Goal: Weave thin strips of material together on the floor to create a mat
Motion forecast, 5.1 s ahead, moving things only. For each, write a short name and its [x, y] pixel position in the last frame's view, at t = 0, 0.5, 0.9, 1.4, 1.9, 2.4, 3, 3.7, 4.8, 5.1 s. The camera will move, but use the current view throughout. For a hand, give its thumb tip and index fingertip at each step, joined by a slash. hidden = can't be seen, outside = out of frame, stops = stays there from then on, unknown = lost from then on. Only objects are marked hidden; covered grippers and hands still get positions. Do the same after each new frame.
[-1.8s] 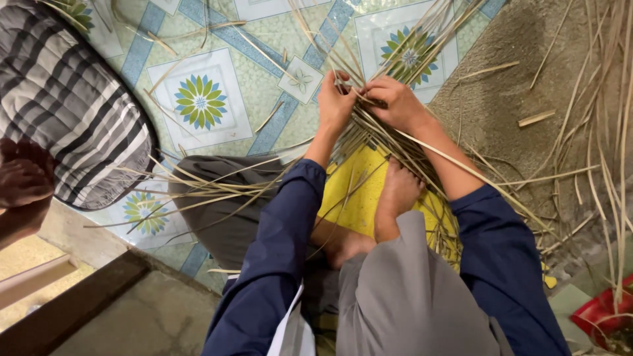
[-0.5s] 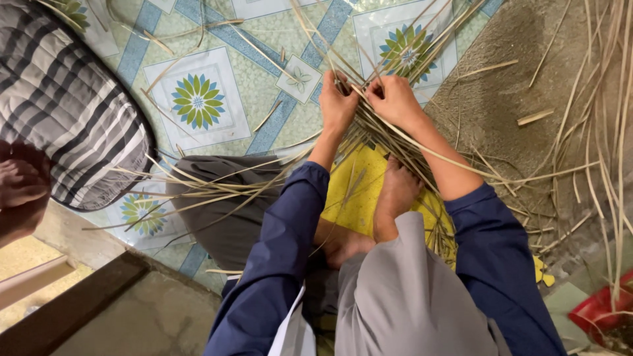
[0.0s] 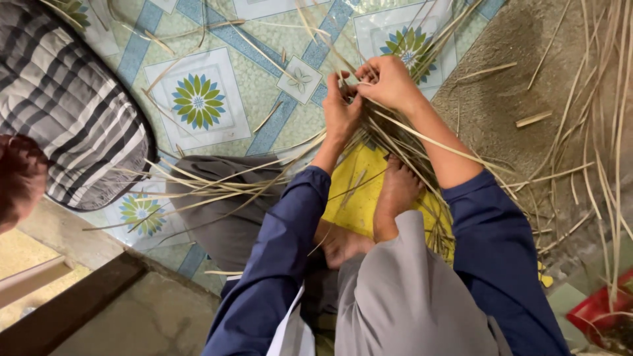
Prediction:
right hand: [361, 87]/[360, 79] [360, 82]/[359, 77] [362, 84]/[361, 80] [371, 102]/[377, 96] [376, 89]/[380, 90] [372, 94]/[373, 96] [361, 74]/[363, 69] [361, 89]/[369, 84] [377, 96]/[384, 93] [378, 99]/[386, 96]

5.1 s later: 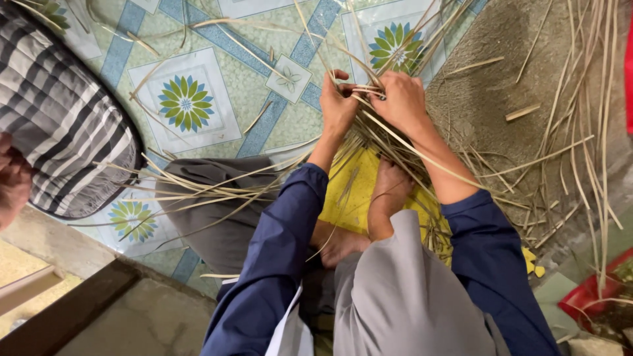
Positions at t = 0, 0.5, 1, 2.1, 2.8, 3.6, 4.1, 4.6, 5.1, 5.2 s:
partly woven mat of thin tan strips: [370, 125] [373, 126] [375, 130] [376, 123] [358, 124] [355, 126] [358, 125] [353, 124] stops
left hand: [358, 95]/[346, 77] [366, 97]/[370, 85] [363, 95]/[365, 89] [366, 91]/[366, 88] [356, 78]/[355, 83] [344, 111]/[341, 102] [340, 107]/[335, 91] [342, 107]/[332, 91] [340, 107]/[326, 92] [340, 107]/[326, 93]
right hand: [371, 98]/[379, 94] [369, 91]/[373, 90] [352, 95]/[358, 103] [439, 217]/[434, 220] [347, 107]/[351, 96] [349, 104]/[349, 97] [339, 103]/[340, 95] [352, 119]/[353, 112] [358, 119]/[354, 112] [357, 120]/[354, 111]

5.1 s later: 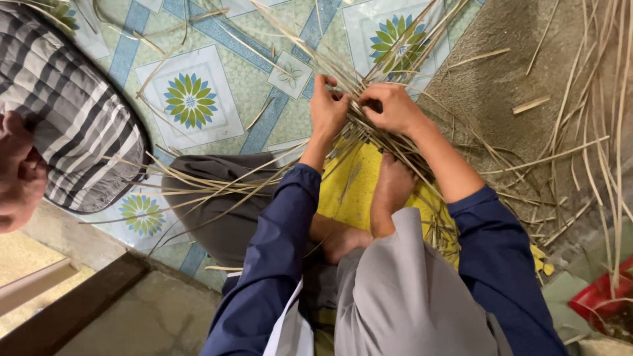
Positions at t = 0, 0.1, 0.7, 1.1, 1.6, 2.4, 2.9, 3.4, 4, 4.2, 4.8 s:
left hand: [347, 98]/[334, 83] [347, 99]/[334, 84] [352, 97]/[339, 83] [355, 99]/[349, 90] [358, 102]/[357, 97] [351, 93]/[350, 94] [352, 104]/[351, 98] [350, 102]/[346, 93] [352, 104]/[354, 97] [355, 100]/[353, 98] [357, 106]/[354, 91]
right hand: [366, 111]/[362, 103] [365, 111]/[362, 102] [369, 98]/[363, 95] [361, 101]/[367, 99] [355, 86]/[359, 86] [367, 123]/[365, 115] [363, 102]/[360, 100] [364, 100]/[358, 98] [356, 92]/[354, 87] [355, 92]/[354, 85] [369, 111]/[367, 105]

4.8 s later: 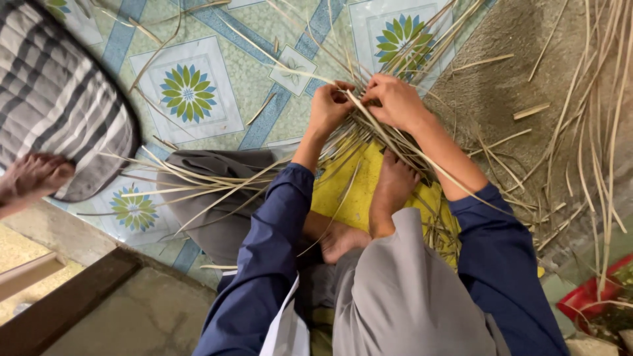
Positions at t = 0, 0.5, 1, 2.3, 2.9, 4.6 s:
partly woven mat of thin tan strips: [362, 119] [359, 119] [359, 119] [355, 116] [355, 116] [372, 109]
left hand: [355, 104]/[353, 88] [356, 103]/[354, 89] [361, 92]/[357, 88] [350, 96]/[346, 101] stops
right hand: [368, 109]/[366, 103] [364, 112]/[368, 104] [363, 127]/[361, 119] [365, 100]/[358, 97] [357, 110]/[363, 104] [591, 98]/[584, 95]

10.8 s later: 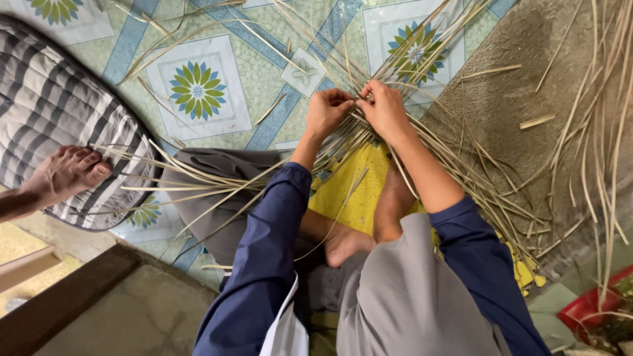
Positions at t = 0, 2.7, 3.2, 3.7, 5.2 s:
left hand: [353, 106]/[353, 99] [354, 108]/[354, 102] [352, 109]/[353, 102] [355, 109]/[354, 103] [343, 122]/[339, 115]

